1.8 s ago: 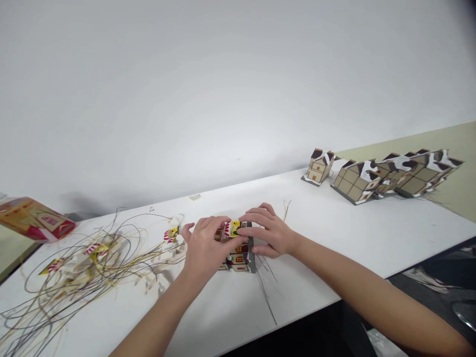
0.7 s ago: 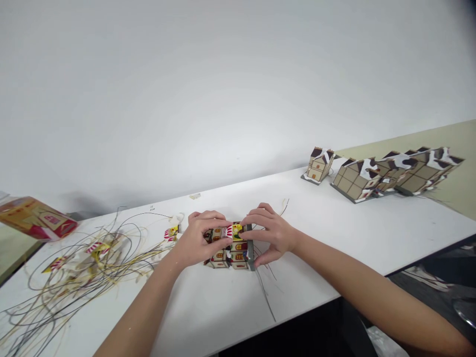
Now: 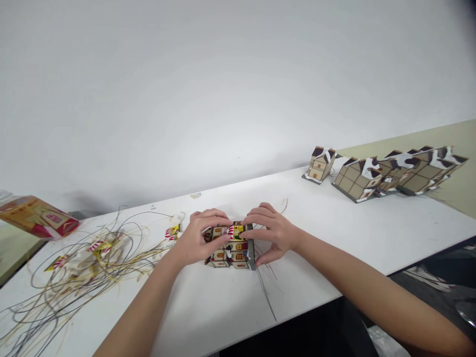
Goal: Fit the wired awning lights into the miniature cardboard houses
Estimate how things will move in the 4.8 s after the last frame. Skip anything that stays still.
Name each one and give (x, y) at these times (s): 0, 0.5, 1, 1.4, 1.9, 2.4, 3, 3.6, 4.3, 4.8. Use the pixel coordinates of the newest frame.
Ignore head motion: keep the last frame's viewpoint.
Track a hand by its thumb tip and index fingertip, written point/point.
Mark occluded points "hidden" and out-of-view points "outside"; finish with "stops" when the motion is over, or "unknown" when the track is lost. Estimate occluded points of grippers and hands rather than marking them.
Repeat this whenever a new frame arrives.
left hand: (231, 235)/(235, 227) (233, 236)/(236, 230) (233, 235)/(233, 233) (232, 236)/(232, 234) (232, 236)/(231, 235) (233, 236)/(230, 235) (232, 236)/(228, 237) (235, 233)/(237, 229) stops
right hand: (255, 267)/(242, 237) (248, 238)/(241, 236) (245, 235)/(240, 238) (244, 236)/(239, 238) (245, 235)/(237, 237) (243, 235)/(238, 238) (242, 235)/(238, 238) (245, 229)/(235, 231) (241, 234)/(236, 239) (240, 235)/(235, 241)

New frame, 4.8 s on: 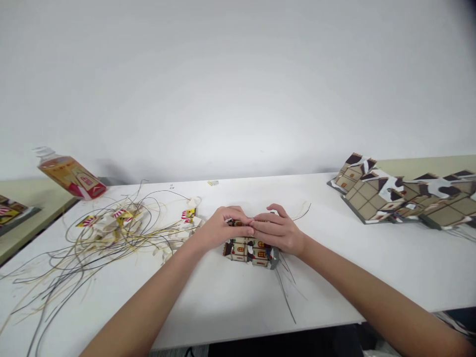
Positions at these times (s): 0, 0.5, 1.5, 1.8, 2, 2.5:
miniature cardboard house: (250, 246) (250, 247) (250, 243) (253, 239) (254, 234) (254, 225)
red-striped wired awning light: hidden hidden (254, 230) (259, 227) (262, 223) (263, 220)
left hand: (256, 232)/(255, 229) (254, 233)/(254, 230) (241, 269)/(249, 211) (244, 258)/(249, 208) (245, 251)/(249, 206) (243, 240)/(249, 207)
right hand: (257, 232)/(252, 237) (259, 231)/(252, 236) (273, 230)/(268, 218) (288, 226)/(278, 217) (279, 232)/(275, 229) (267, 229)/(266, 228)

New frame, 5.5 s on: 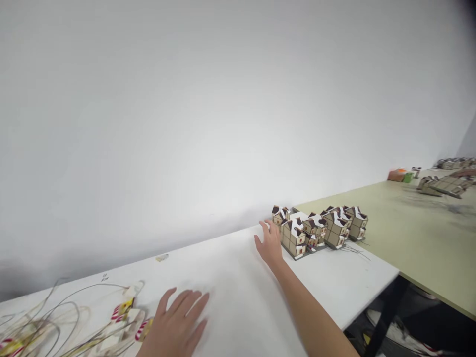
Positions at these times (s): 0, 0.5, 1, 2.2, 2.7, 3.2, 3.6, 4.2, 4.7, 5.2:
miniature cardboard house: (279, 216) (280, 221) (272, 226) (223, 275) stops
red-striped wired awning light: (144, 329) (144, 329) (144, 329) (144, 329) (149, 326) (154, 323) (115, 243) (174, 225) (162, 215) (158, 213)
right hand: (259, 234)/(260, 223) (273, 214)/(273, 205) (270, 216)/(267, 214) (237, 276)/(242, 254) (238, 272)/(243, 244) (207, 260)/(209, 248) (170, 257)/(168, 250) (197, 241)/(203, 248) (221, 229)/(223, 234) (226, 234)/(226, 235)

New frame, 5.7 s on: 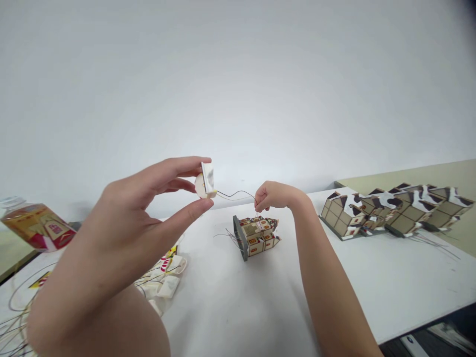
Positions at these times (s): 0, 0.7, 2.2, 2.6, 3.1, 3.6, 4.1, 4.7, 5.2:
red-striped wired awning light: (206, 180) (205, 182) (244, 195) (252, 191) (273, 184) (270, 190) (267, 194) (268, 194) (265, 197)
left hand: (211, 200)/(210, 163) (209, 201)/(208, 166) (250, 202)/(248, 185) (251, 204)/(247, 173) (231, 245)/(235, 244) (233, 250)/(240, 230) (235, 250)/(242, 234) (218, 235)/(220, 233) (188, 230)/(189, 229)
right hand: (261, 211)/(261, 212) (242, 215)/(241, 214) (242, 202)/(242, 185) (254, 200)/(254, 189) (274, 189)/(280, 184) (270, 194)/(277, 190) (266, 197)/(274, 196) (267, 198)/(275, 195) (263, 205)/(271, 199)

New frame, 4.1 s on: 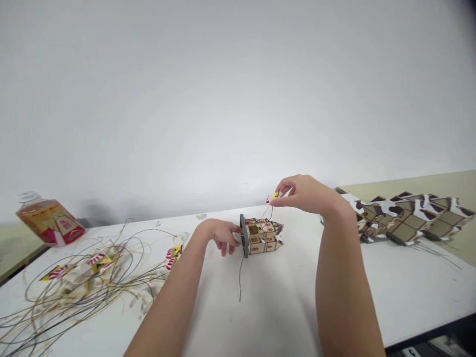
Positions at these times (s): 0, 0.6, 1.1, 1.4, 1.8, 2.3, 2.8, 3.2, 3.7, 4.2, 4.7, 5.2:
red-striped wired awning light: (272, 197) (273, 197) (270, 201) hidden hidden hidden (256, 229) stops
left hand: (239, 251)/(245, 236) (223, 236)/(225, 234) (196, 229)/(196, 229) unknown
right hand: (272, 201)/(279, 200) (273, 201)/(280, 199) (269, 208)/(276, 202) (260, 215)/(270, 209) (250, 220)/(257, 214) (255, 223)/(255, 216) (260, 233)/(254, 218) (266, 236)/(254, 227) (255, 229)/(260, 219) (260, 231)/(263, 221) (264, 232)/(259, 223) (264, 232)/(259, 224)

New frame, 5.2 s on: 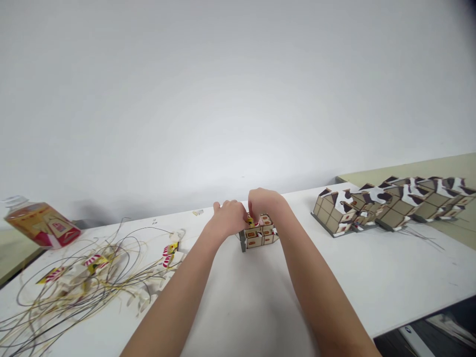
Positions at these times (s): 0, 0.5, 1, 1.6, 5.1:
miniature cardboard house: (259, 232) (260, 232) (260, 230) (261, 229) outside
red-striped wired awning light: (251, 219) (253, 220) (253, 220) hidden outside
left hand: (248, 225)/(244, 229) (245, 225)/(241, 232) (262, 228)/(252, 226) (272, 228)/(262, 223) (167, 218)/(170, 222)
right hand: (260, 225)/(255, 217) (259, 226)/(254, 217) (272, 210)/(265, 206) (281, 200)/(279, 198) unknown

